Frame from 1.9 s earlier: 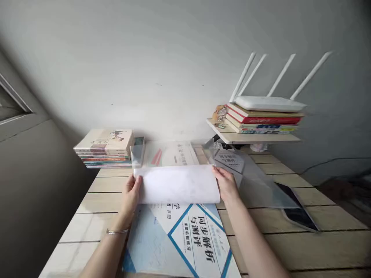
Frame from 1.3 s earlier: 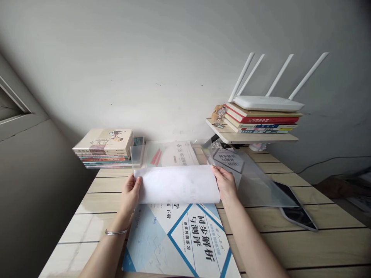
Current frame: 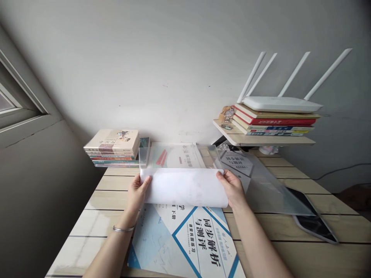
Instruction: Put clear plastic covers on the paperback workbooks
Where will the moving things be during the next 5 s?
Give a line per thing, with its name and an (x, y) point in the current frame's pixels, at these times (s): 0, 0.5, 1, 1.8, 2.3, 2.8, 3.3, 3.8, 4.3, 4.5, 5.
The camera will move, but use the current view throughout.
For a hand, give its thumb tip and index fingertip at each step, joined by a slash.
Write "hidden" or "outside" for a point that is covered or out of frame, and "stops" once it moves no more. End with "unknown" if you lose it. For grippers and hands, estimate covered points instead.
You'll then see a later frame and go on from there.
blue and white paperback workbook: (182, 230) (183, 229) (187, 227) stops
clear plastic book cover: (181, 165) (179, 164) (181, 168) (175, 170) stops
left hand: (150, 177)/(149, 175) (151, 176)/(148, 176) (160, 175)/(153, 168) (206, 169)/(206, 170) (213, 168)/(213, 169) (217, 168)/(216, 169) (217, 167)/(215, 170) (216, 167)/(214, 169) (216, 169)/(214, 171) (216, 171)/(216, 172) (201, 182)/(201, 177)
right hand: (216, 172)/(218, 176) (216, 172)/(218, 174) (218, 172)/(218, 175) (217, 173)/(216, 168) (221, 173)/(216, 170) (223, 173)/(221, 176) (220, 173)/(224, 174) (224, 178)/(226, 179) (222, 176)/(220, 178) stops

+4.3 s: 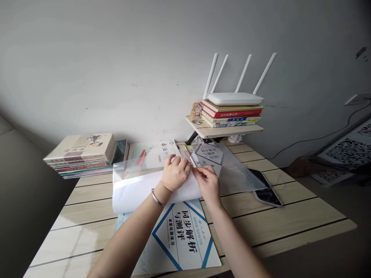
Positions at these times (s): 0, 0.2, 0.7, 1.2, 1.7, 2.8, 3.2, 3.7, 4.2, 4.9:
blue and white paperback workbook: (166, 222) (166, 222) (166, 223) (160, 229) (162, 229) (164, 231) (163, 231) (162, 231) (161, 225) (161, 230)
clear plastic book cover: (152, 171) (153, 172) (153, 170) (156, 167) (157, 170) (159, 175) (157, 177) (157, 184) (157, 167) (158, 169)
left hand: (187, 164)/(187, 166) (188, 166)/(188, 167) (174, 179)/(174, 174) (113, 190)/(117, 197) (116, 190)/(119, 198) (115, 195)/(118, 202) (114, 195)/(117, 202) (118, 197)/(116, 206) (121, 186)/(114, 178) (114, 190)/(113, 196)
right hand: (194, 169)/(193, 171) (193, 168)/(193, 171) (195, 169)/(194, 170) (196, 168)/(196, 169) (197, 173)/(198, 178) (198, 177)/(198, 182) (195, 177)/(197, 182) (192, 180)/(198, 188) (196, 172)/(197, 173) (197, 174)/(199, 175)

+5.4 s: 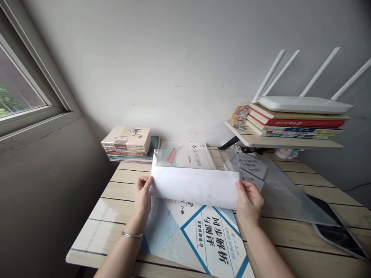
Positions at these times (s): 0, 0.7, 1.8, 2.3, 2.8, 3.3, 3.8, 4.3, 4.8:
blue and white paperback workbook: (192, 226) (192, 228) (193, 226) (194, 226) (196, 228) (193, 228) (194, 222) (193, 221) (195, 209)
clear plastic book cover: (194, 167) (194, 168) (192, 167) (191, 169) (193, 182) (191, 180) (193, 160) (191, 162) (187, 156)
left hand: (152, 176)/(150, 182) (150, 176)/(150, 184) (152, 177)/(153, 186) (153, 176)/(153, 186) (153, 176)/(154, 185) (156, 180)/(151, 182) (155, 173)/(151, 174) (154, 173)/(156, 171) (162, 168)/(165, 171)
right hand: (238, 182)/(237, 184) (238, 182)/(238, 184) (236, 182)/(236, 186) (236, 182)/(236, 189) (232, 192)/(234, 202) (225, 187)/(230, 195) (232, 179)/(233, 181) (227, 172)/(229, 176) (218, 159)/(220, 163)

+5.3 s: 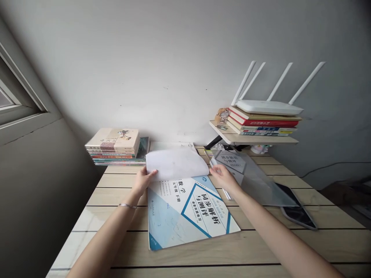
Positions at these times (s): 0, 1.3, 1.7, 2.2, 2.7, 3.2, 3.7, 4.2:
blue and white paperback workbook: (185, 201) (208, 200) (205, 196) (205, 202) (198, 205) (201, 203) stops
clear plastic book cover: (176, 156) (164, 196) (157, 197) (152, 211) (153, 211) (158, 209) (157, 211) (149, 208)
left hand: (158, 170)/(156, 167) (184, 234)/(183, 237) (167, 237)/(156, 216) (138, 224)/(129, 211) (140, 163)/(143, 162) (147, 163)/(150, 163) (148, 173)/(151, 173) (137, 211)/(142, 197)
right hand: (209, 169)/(211, 169) (198, 163)/(195, 160) (195, 161)/(192, 160) (183, 161)/(177, 157) (166, 159)/(166, 159) (166, 156)/(168, 159) (170, 158)/(169, 157) (199, 252)/(185, 245)

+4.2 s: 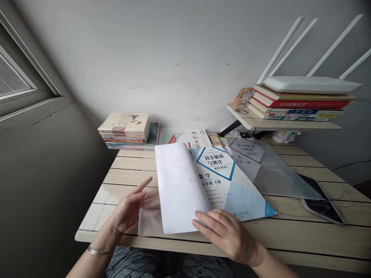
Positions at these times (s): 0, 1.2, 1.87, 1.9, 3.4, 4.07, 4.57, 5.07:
clear plastic book cover: (159, 188) (153, 187) (154, 185) (154, 184) (158, 180) (164, 169) (173, 176) (171, 176)
left hand: (148, 190)/(152, 179) (148, 186)/(152, 175) (154, 194)/(157, 176) (154, 194)/(158, 176) (184, 215)/(174, 201) (183, 202)/(179, 196) (198, 213)/(194, 205) unknown
right hand: (207, 230)/(194, 223) (188, 221)/(177, 213) (189, 223)/(178, 218) (188, 222)/(179, 217) (197, 223)/(186, 210) (190, 209)/(180, 199) (188, 141)/(186, 137) (187, 136)/(187, 136)

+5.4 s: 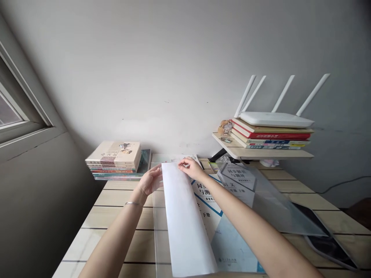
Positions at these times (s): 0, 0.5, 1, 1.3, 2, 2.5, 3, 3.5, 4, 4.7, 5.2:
clear plastic book cover: (166, 217) (175, 220) (179, 221) (178, 220) (178, 216) (178, 216) (176, 218) (178, 217) (177, 217) (174, 216) (165, 211)
left hand: (160, 168)/(164, 163) (166, 173)/(170, 167) (169, 176)/(172, 172) (168, 176)/(172, 173) (170, 173)/(174, 170) (169, 172)/(173, 168) (167, 168)/(171, 167) (169, 168)/(173, 168) (166, 166)/(171, 166) (171, 192)/(167, 187) (163, 186)/(161, 184)
right hand: (179, 166)/(178, 165) (180, 168)/(184, 166) (186, 171)/(186, 169) (186, 171)/(187, 169) (187, 170)/(189, 167) (185, 166)/(189, 168) (182, 166)/(187, 167) (180, 167)/(183, 170) (181, 166)/(183, 170) (191, 170)/(189, 166) (189, 275)/(181, 244)

